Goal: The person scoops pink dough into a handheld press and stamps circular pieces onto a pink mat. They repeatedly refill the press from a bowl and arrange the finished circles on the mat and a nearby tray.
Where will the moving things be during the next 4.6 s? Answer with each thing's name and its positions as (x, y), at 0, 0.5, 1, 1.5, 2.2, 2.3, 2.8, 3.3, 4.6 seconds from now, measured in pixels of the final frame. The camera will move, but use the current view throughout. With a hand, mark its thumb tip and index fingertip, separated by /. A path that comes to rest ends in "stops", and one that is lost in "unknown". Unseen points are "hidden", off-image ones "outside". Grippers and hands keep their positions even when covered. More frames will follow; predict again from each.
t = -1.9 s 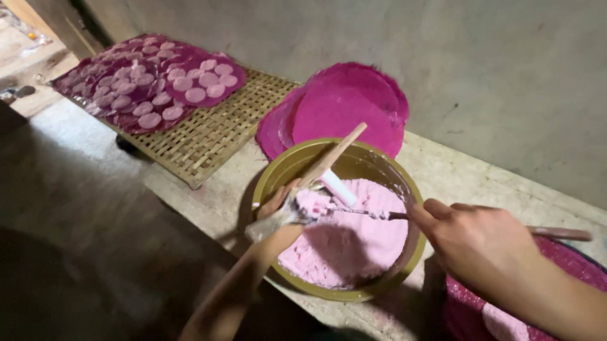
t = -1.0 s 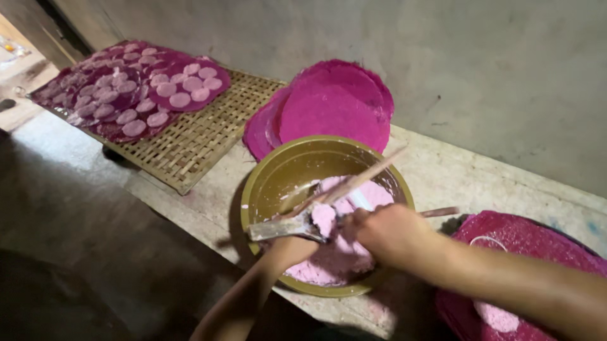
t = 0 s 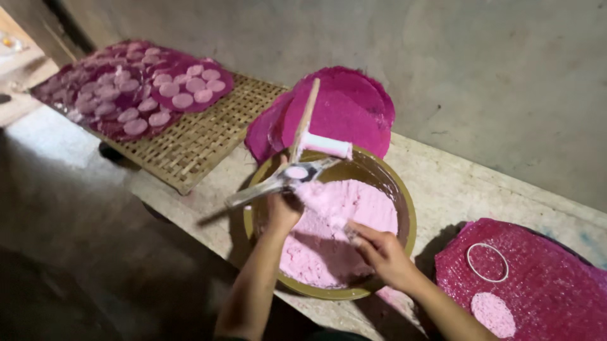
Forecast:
wooden dough press with brass nozzle: (298, 169) (304, 165) (467, 308) outside outside outside outside outside (547, 298)
wooden-handled knife: (345, 229) (378, 204) (354, 215) stops
white plastic ring: (487, 262) (487, 262) (487, 262) (487, 262) (487, 262) (487, 262) (509, 311) hidden (527, 318)
round tray lined with a pink mesh mat: (526, 284) (526, 284) (526, 284) (526, 284) outside outside outside stops
left hand: (312, 182)/(296, 163) (309, 203)/(312, 203) (453, 323)/(451, 301) outside (473, 306)/(453, 271) (483, 319)/(463, 278) (509, 338)/(518, 326) (512, 264)/(559, 263) (477, 226)/(488, 232)
right hand: (356, 237)/(347, 215) (390, 215)/(388, 190) outside outside outside outside outside outside (593, 328)/outside

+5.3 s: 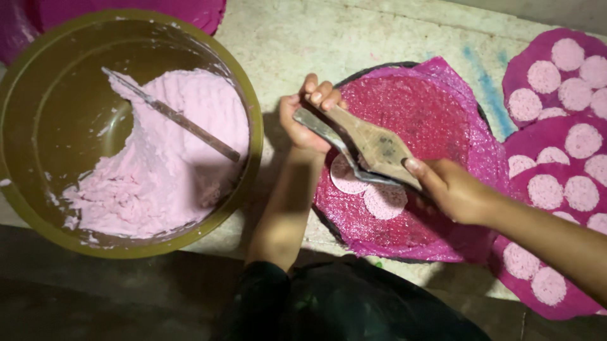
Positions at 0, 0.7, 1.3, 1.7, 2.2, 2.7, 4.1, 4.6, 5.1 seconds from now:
wooden dough press with brass nozzle: (372, 152) (474, 153) (502, 162) (401, 123) (365, 121) (362, 105) (389, 86) (458, 122) (508, 147)
white plastic ring: (350, 174) (355, 176) (356, 129) (355, 129) (355, 130) (354, 131) (356, 130) (363, 132) (368, 129)
left hand: (297, 94)/(308, 91) (352, 201)/(359, 141) (362, 142)/(352, 83) (296, 40)/(344, 47) (274, 67)/(296, 83) (272, 48)/(295, 65) (315, 106)/(325, 99) (342, 148)/(352, 125) (361, 146)/(376, 125)
right hand: (407, 160)/(418, 196) (511, 209)/(458, 190) (535, 213)/(473, 201) (442, 133)/(431, 168) (399, 123)/(410, 156) (393, 115)/(400, 131) (427, 104)/(419, 130) (490, 162)/(447, 172) (527, 196)/(473, 194)

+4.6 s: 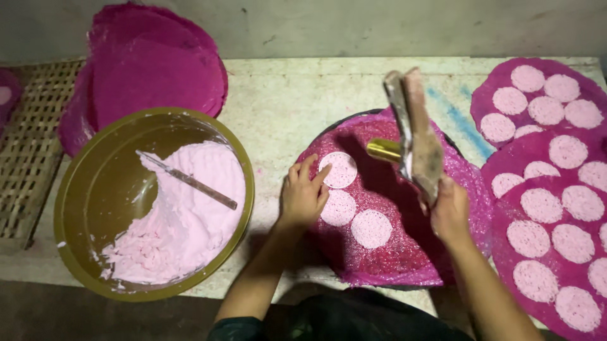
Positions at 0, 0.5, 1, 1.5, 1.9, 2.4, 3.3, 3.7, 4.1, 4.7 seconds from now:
wooden dough press with brass nozzle: (417, 150) (467, 164) (473, 171) (479, 174) (489, 170) (399, 271) (269, 252) (179, 225) (186, 216) (155, 230)
white plastic ring: (338, 170) (343, 167) (345, 171) (344, 170) (379, 141) (409, 155) (381, 144) (374, 140) (231, 234) (206, 228)
left hand: (325, 187)/(331, 165) (344, 183)/(353, 163) (355, 186)/(338, 147) (354, 185)/(334, 148) (390, 164)/(370, 113) (425, 283)/(428, 266) (249, 296)/(271, 288) (197, 267)/(211, 255) (195, 259)/(220, 253) (186, 266)/(205, 251)
right hand: (449, 179)/(423, 195) (491, 205)/(452, 212) (496, 212)/(455, 214) (503, 215)/(460, 218) (509, 220)/(467, 215) (477, 299)/(494, 258) (350, 199)/(337, 195) (386, 155)/(381, 143) (277, 208)/(269, 212) (234, 217)/(232, 223)

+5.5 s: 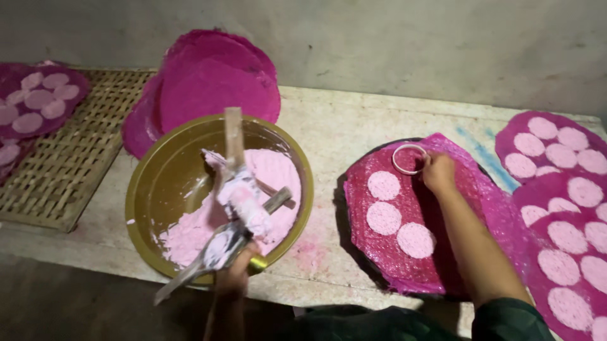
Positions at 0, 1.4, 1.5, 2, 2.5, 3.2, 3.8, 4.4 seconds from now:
wooden dough press with brass nozzle: (235, 218) (154, 222) (156, 224) (157, 215) (136, 214) (182, 212) (192, 215) (176, 204)
wooden-handled knife: (262, 185) (252, 188) (263, 202) (248, 156) (245, 186) (254, 178) (254, 190) (242, 185)
left hand: (252, 247)/(253, 241) (174, 229)/(165, 221) (176, 229)/(166, 221) (178, 229)/(172, 226) (154, 222)/(135, 214) (198, 215)/(190, 195) (203, 213)/(202, 209) (184, 213)/(156, 188)
right hand: (425, 155)/(424, 157) (265, 193)/(271, 194) (273, 211)/(272, 211) (268, 169)/(249, 155) (262, 191)/(252, 187) (221, 199)/(203, 191) (232, 211)/(221, 202) (199, 210)/(173, 196)

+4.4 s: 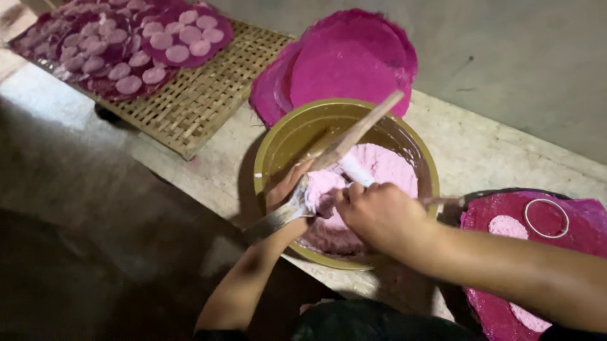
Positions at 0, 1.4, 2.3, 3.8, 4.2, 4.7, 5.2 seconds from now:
wooden dough press with brass nozzle: (318, 188) (286, 168) (283, 136) outside outside outside outside
wooden-handled knife: (417, 202) (408, 186) (352, 221) (334, 223) stops
white plastic ring: (546, 218) (546, 218) (546, 218) (546, 218) (546, 218) (546, 218) (517, 305)
round tray lined with a pink mesh mat: (536, 260) (536, 260) (536, 260) (536, 260) (524, 301) (555, 296) (591, 301)
left hand: (321, 199)/(306, 165) (307, 185)/(286, 154) (298, 146)/(276, 126) (573, 285)/(583, 259) (471, 213)/(478, 213) (482, 330)/(462, 291) (526, 332)/(531, 268)
right hand: (362, 210)/(339, 185) (412, 207)/(397, 178) (366, 233)/(352, 210) outside outside outside outside

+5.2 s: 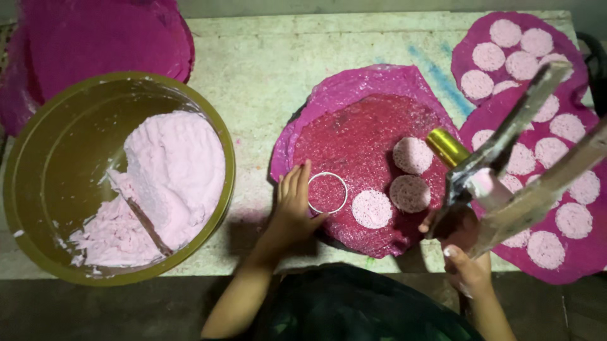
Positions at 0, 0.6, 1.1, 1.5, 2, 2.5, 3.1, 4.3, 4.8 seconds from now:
wooden dough press with brass nozzle: (493, 189) (491, 189) (479, 179) (479, 189) (427, 184) (357, 172) (332, 156) (331, 144) (366, 148)
white plastic ring: (326, 192) (336, 184) (324, 174) stops
round tray lined with a pink mesh mat: (368, 161) (368, 161) (364, 158) (366, 144) (360, 148) stops
left hand: (329, 216)/(305, 162) (338, 207)/(316, 155) (342, 245)/(340, 235) (335, 223)/(338, 224) (294, 204)/(278, 182) (259, 122)/(285, 118) (249, 127)/(262, 125) (250, 102)/(264, 106) (302, 164)/(286, 147)
right hand: (447, 248)/(443, 208) (449, 247)/(446, 206) (443, 242)/(443, 203) (443, 253)/(440, 220) (451, 240)/(425, 206) (404, 175)/(400, 209) (365, 160)/(390, 190) (365, 155)/(369, 163) (411, 190)/(387, 176)

